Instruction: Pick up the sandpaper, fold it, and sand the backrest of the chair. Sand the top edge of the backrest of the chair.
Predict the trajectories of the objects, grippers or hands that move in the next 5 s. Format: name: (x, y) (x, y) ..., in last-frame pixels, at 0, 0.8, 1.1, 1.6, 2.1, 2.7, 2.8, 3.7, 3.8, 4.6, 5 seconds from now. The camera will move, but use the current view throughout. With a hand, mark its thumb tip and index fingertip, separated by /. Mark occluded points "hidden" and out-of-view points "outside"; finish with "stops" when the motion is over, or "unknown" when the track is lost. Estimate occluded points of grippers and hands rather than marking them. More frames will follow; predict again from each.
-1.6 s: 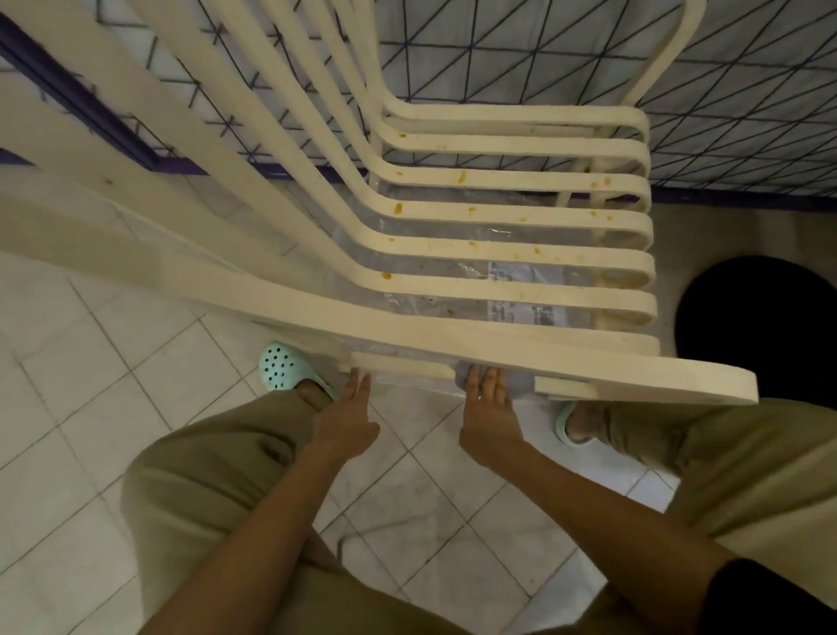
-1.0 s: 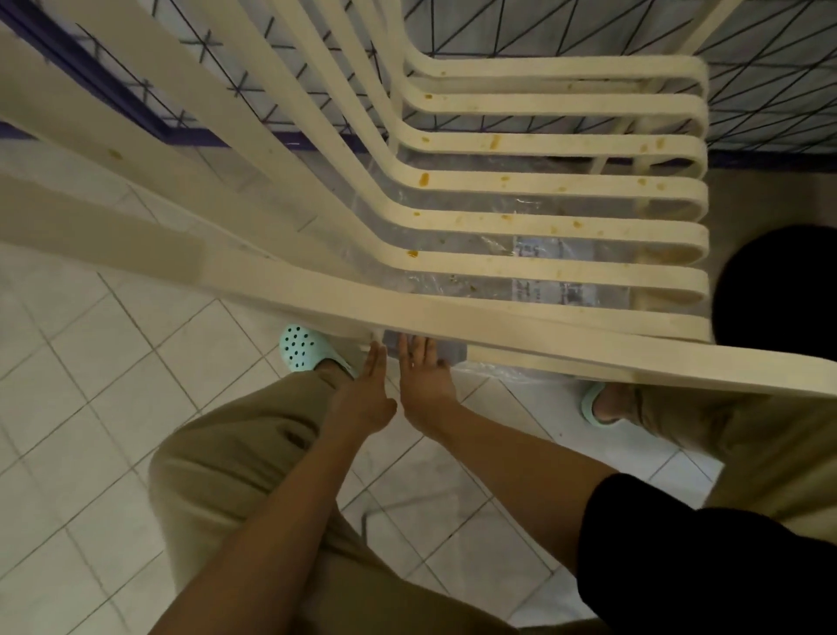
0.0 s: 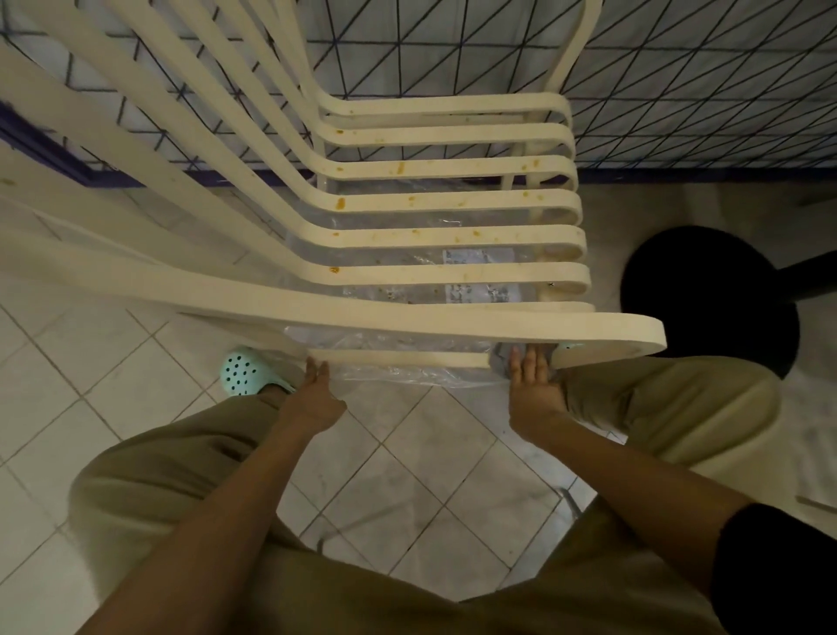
gray folded sandpaper: (521, 359) (443, 360) (383, 354) (416, 363) (392, 400) (358, 421) (305, 388) outside outside outside outside
left hand: (341, 401)/(322, 359) (339, 411)/(324, 359) (348, 406)/(329, 357) (362, 394)/(347, 369) (372, 384)/(376, 388) (310, 382)/(324, 353) (241, 358)/(254, 335) outside outside outside outside
right hand: (514, 395)/(522, 345) (417, 391)/(435, 346) (386, 383)/(368, 336) (434, 343)/(430, 352) (406, 390)/(388, 374) (338, 398)/(325, 345) (290, 351)/(267, 322) outside outside outside outside

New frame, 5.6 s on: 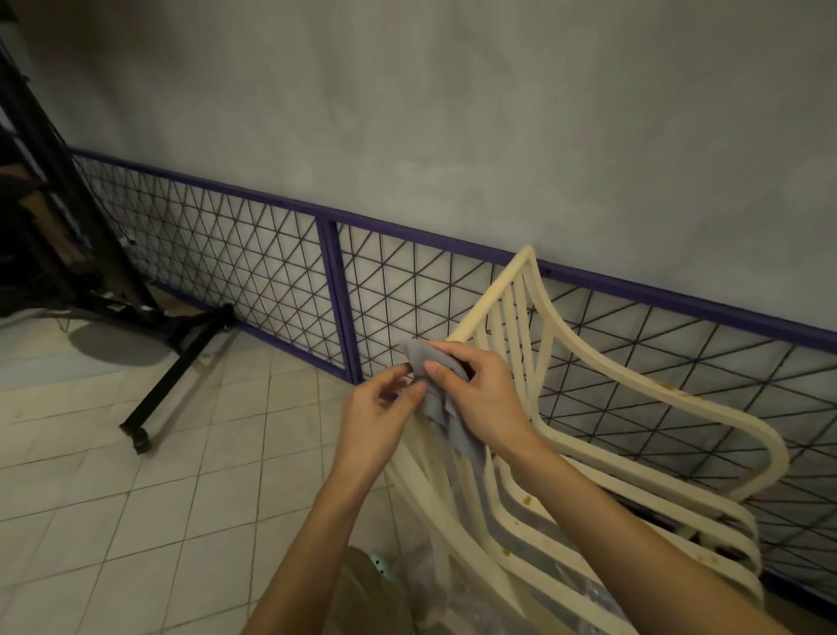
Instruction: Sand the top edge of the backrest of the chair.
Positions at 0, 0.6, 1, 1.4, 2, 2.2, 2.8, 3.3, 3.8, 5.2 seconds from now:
gray folded sandpaper: (441, 390) (450, 424) (415, 410) (420, 420) (426, 381) (425, 380) (441, 365) (453, 343) (461, 342) (469, 308)
left hand: (425, 384)/(420, 364) (451, 351)/(450, 359) (412, 366)/(407, 341) (430, 416)/(429, 383) (439, 412)/(422, 377) (440, 407)/(416, 363) (433, 406)/(427, 404) (452, 383)/(448, 380) (459, 363)/(442, 357) (473, 335)/(456, 301)
right hand: (430, 363)/(421, 344) (451, 384)/(436, 352) (436, 383)/(445, 367) (402, 380)/(396, 374) (409, 350)/(416, 376) (422, 351)/(420, 368) (416, 348)/(415, 370) (439, 325)/(438, 346) (448, 306)/(462, 332) (455, 286)/(471, 307)

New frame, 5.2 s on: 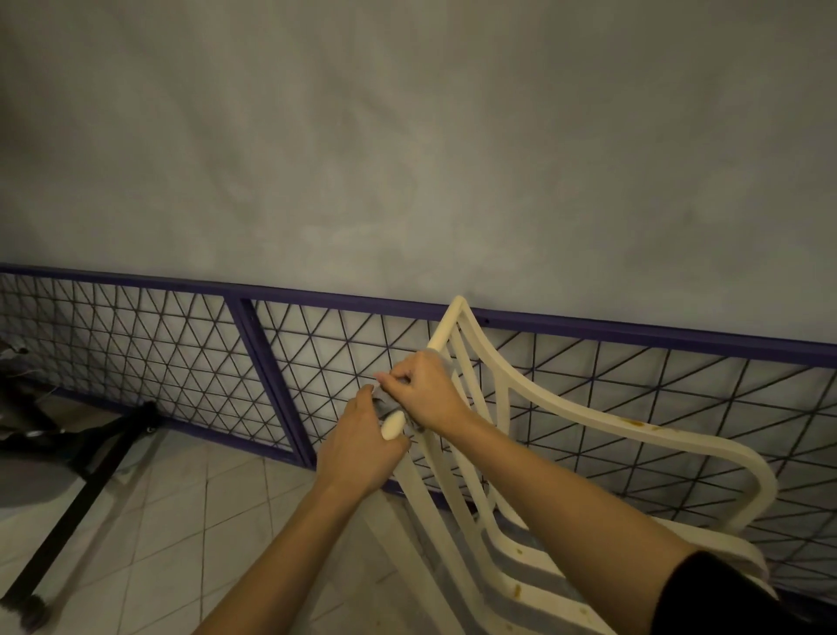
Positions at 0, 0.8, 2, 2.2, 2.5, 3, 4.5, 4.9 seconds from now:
gray folded sandpaper: (396, 397) (423, 359) (444, 324) (439, 321) (435, 345) (422, 320) (429, 337) (443, 350)
left hand: (407, 431)/(381, 388) (419, 393)/(409, 379) (430, 351)/(422, 370) (428, 348)/(420, 371) (416, 345)/(414, 366) (418, 346)/(416, 368) (413, 335)/(411, 345) (409, 335)/(407, 349)
right hand: (377, 370)/(397, 396) (408, 370)/(396, 378) (441, 306)/(438, 322) (443, 306)/(437, 313) (434, 327)/(428, 335) (427, 297)/(440, 311) (414, 362)/(399, 352) (407, 349)/(403, 370)

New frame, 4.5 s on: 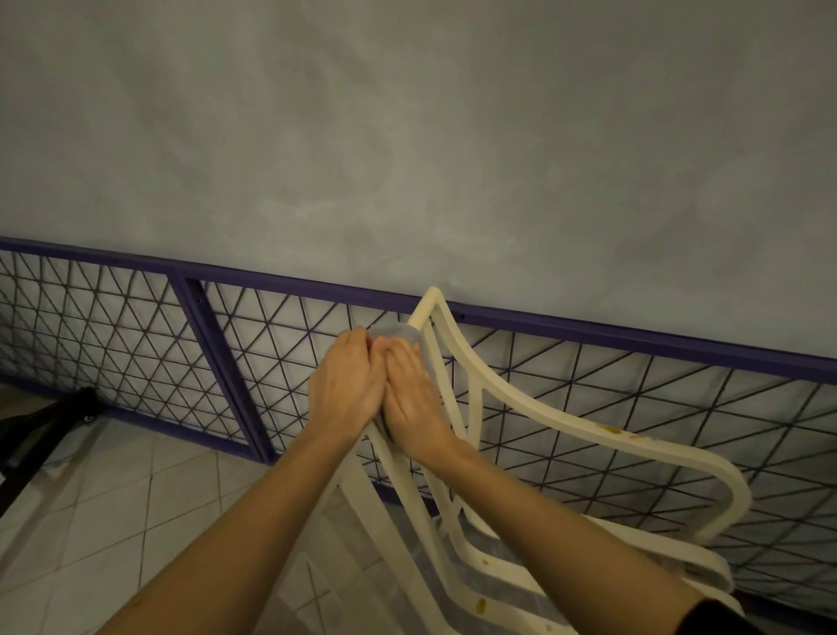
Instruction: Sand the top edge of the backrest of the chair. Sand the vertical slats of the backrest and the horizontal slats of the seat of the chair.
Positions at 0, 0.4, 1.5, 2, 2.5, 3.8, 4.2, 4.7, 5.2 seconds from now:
gray folded sandpaper: (396, 335) (412, 351) (412, 314) (406, 328) (393, 356) outside outside outside outside
left hand: (378, 333)/(375, 344) (372, 333)/(370, 348) (380, 334)/(378, 340) (383, 333)/(378, 344) (360, 357)/(365, 352) outside outside outside outside
right hand: (377, 365)/(361, 352) (370, 349)/(365, 373) (412, 294)/(418, 312) (409, 312)/(408, 322) (349, 394)/(342, 377) outside outside outside outside

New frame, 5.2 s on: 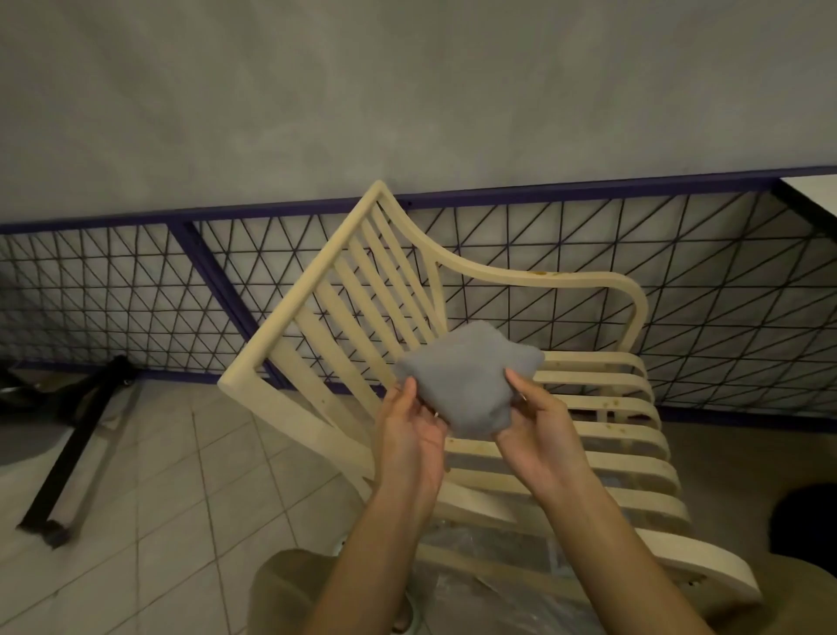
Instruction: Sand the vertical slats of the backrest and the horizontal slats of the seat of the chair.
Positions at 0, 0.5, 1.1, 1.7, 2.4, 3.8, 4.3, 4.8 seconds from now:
gray folded sandpaper: (468, 377) (437, 382) (335, 378) (313, 383) (301, 379) (323, 401) (351, 418) (364, 431)
left hand: (417, 375)/(426, 356) (428, 389)/(429, 360) (165, 377)/(188, 362) (283, 376)/(283, 382) (279, 381)/(288, 385) unknown
right hand: (503, 370)/(485, 357) (467, 374)/(431, 362) (332, 360)/(331, 342) (310, 371)/(305, 351) (298, 359)/(294, 338) (320, 390)/(315, 372) (350, 425)/(345, 410) (366, 441)/(364, 433)

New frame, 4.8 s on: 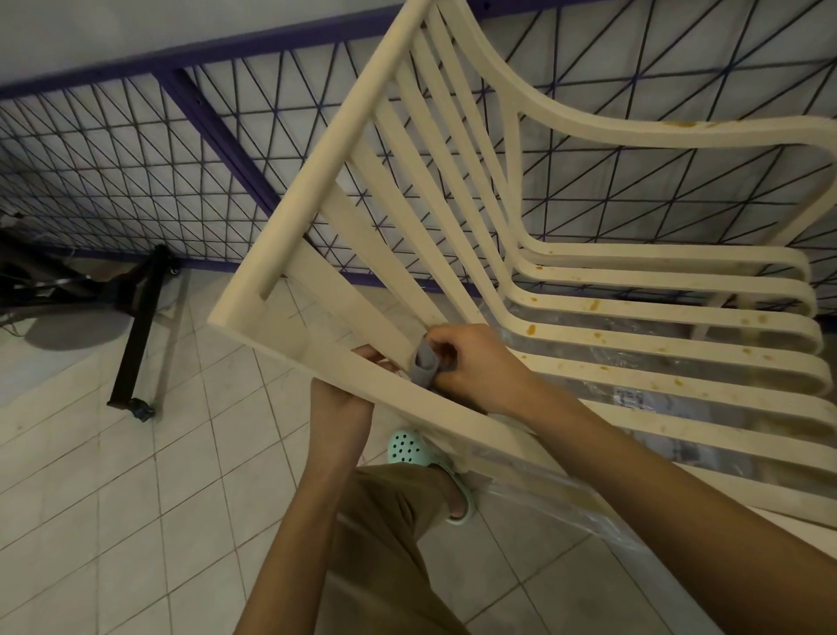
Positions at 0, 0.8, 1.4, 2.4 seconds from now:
gray folded sandpaper: (425, 363) (409, 351) (422, 361) (446, 388)
left hand: (393, 363)/(393, 351) (404, 285)/(419, 273) (360, 306)/(365, 234) (437, 347)/(433, 325)
right hand: (429, 375)/(426, 366) (411, 361)/(409, 348) (429, 367)/(428, 359) (447, 385)/(443, 383)

